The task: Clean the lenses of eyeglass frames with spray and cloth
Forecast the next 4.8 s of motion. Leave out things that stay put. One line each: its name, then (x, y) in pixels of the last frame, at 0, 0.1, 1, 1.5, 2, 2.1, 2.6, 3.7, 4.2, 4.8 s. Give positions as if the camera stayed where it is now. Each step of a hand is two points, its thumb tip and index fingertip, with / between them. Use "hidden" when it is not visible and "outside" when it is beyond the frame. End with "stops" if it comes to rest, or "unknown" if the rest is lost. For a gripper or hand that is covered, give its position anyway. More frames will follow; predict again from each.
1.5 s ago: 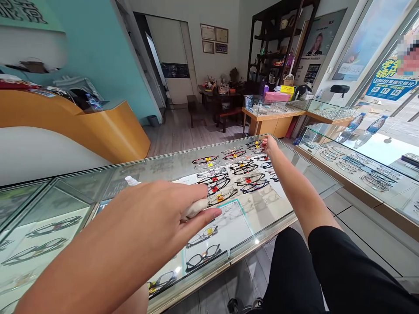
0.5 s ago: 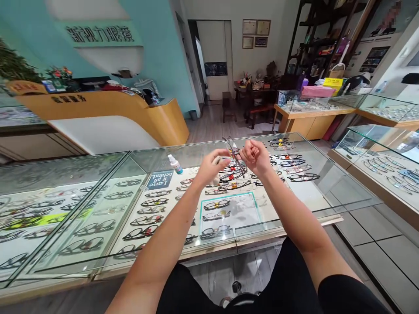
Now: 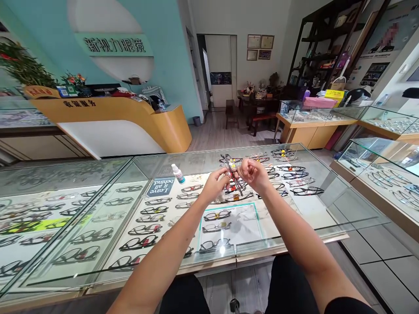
thin dark-rimmed eyeglasses: (233, 173) (232, 172) (228, 167) (230, 166) (234, 163) (239, 160) (239, 160) (253, 154) stops
beige cleaning cloth: (221, 177) (219, 176) (214, 177) (208, 173) (204, 171) (213, 179) (212, 176) (210, 171) (201, 182) (188, 195)
left hand: (234, 175)/(234, 173) (235, 174)/(233, 174) (231, 170)/(226, 171) (219, 164)/(220, 163) (210, 160)/(210, 157) (219, 166)/(221, 163) (229, 174)/(233, 172) (211, 170)/(212, 166) (205, 167)/(200, 160) (187, 172)/(174, 166)
right hand: (248, 159)/(247, 175) (248, 159)/(247, 174) (232, 170)/(232, 170) (234, 171)/(236, 173) (239, 165)/(241, 168) (242, 162)/(243, 163) (242, 162)/(240, 163) (257, 156)/(254, 156) (254, 159)/(252, 158) (253, 157)/(253, 156)

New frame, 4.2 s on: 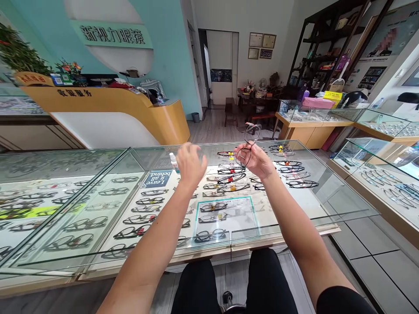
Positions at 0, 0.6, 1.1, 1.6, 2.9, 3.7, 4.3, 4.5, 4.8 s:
thin dark-rimmed eyeglasses: (249, 144) (250, 144) (248, 144) (238, 149) (234, 151) stops
small white and blue spray bottle: (174, 162) (175, 162) (174, 155) (199, 160) (215, 163) (208, 158) (167, 157) stops
beige cleaning cloth: (198, 168) (185, 181) stops
left hand: (202, 158)/(198, 150) (184, 163)/(171, 156) (182, 156)/(176, 153) (187, 141)/(205, 163) (223, 157)/(219, 164) (208, 150)/(211, 159) (174, 161)/(170, 159) (174, 160)/(169, 158) (171, 156)/(155, 149)
right hand: (252, 147)/(250, 148) (251, 146)/(251, 147) (250, 146)/(250, 147) (239, 151)/(241, 155) (234, 151)/(232, 155) (234, 151)/(233, 154) stops

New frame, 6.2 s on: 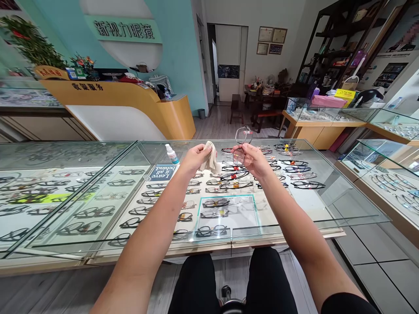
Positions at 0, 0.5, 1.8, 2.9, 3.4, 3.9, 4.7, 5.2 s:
thin dark-rimmed eyeglasses: (241, 146) (239, 146) (233, 147) (233, 146) (235, 147) stops
beige cleaning cloth: (209, 159) (224, 166) (229, 167) (232, 163) stops
left hand: (215, 145)/(211, 151) (227, 150)/(223, 157) (238, 156)/(238, 165) (243, 161)/(239, 161) (239, 158)/(238, 162) (236, 157)/(238, 161) (243, 164)/(238, 162) (243, 163)/(238, 161)

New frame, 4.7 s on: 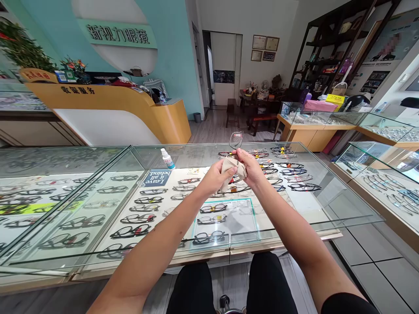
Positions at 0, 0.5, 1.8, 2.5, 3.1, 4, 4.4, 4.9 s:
thin dark-rimmed eyeglasses: (235, 149) (233, 150) (228, 153) (226, 157) (230, 152) (232, 152) (229, 154) (225, 156)
beige cleaning cloth: (232, 170) (232, 168) (216, 161) (214, 152) (215, 154) (205, 152) (215, 154) (210, 155)
left hand: (241, 168)/(236, 166) (241, 167)/(236, 165) (209, 142)/(216, 149) (209, 164)/(216, 140) (214, 152)/(212, 150) (204, 147)/(202, 146) (200, 146)/(208, 146) (220, 156)/(212, 152)
right hand: (236, 148)/(233, 153) (235, 149)/(232, 154) (231, 154)/(228, 159) (228, 156)/(224, 162) (232, 152)/(228, 157) (232, 153)/(229, 159) (229, 157)/(230, 164) (223, 163)/(223, 169)

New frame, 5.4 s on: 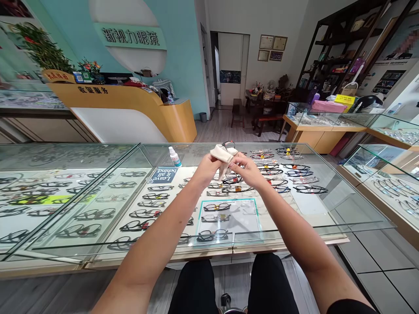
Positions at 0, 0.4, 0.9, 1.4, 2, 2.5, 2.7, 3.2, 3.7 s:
thin dark-rimmed eyeglasses: (229, 154) (229, 156) (228, 156) (227, 156) (229, 159) (226, 162) (227, 159) (226, 160) (243, 150)
beige cleaning cloth: (223, 157) (225, 155) (224, 154) (221, 155) (223, 155) (220, 157) (222, 156) (220, 157) (228, 164)
left hand: (232, 161)/(227, 156) (231, 165)/(230, 157) (234, 161)/(228, 155) (232, 156)/(226, 155) (227, 157)/(227, 154) (226, 151)/(224, 157) (224, 150)/(224, 155) (226, 151)/(224, 158) (228, 153)/(231, 159)
right hand: (227, 163)/(229, 171) (230, 161)/(229, 167) (228, 160)/(229, 167) (229, 162)/(228, 170) (230, 161)/(227, 169) (227, 166)/(224, 173) (229, 163)/(227, 170) (227, 165)/(225, 172) (244, 147)/(240, 152)

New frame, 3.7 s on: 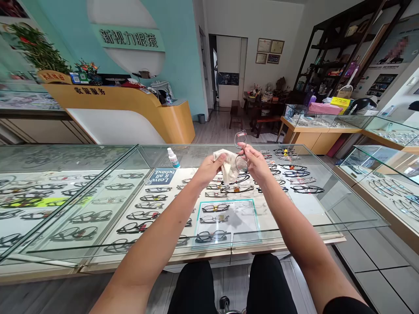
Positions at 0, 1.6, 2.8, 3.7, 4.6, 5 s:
thin dark-rimmed eyeglasses: (241, 151) (232, 150) (241, 148) (234, 159) (232, 108) (234, 108)
right hand: (242, 148)/(238, 153) (236, 152)/(231, 160) (245, 147)/(241, 154) (265, 138)/(261, 152) (242, 132)/(256, 97) (246, 123)/(254, 101)

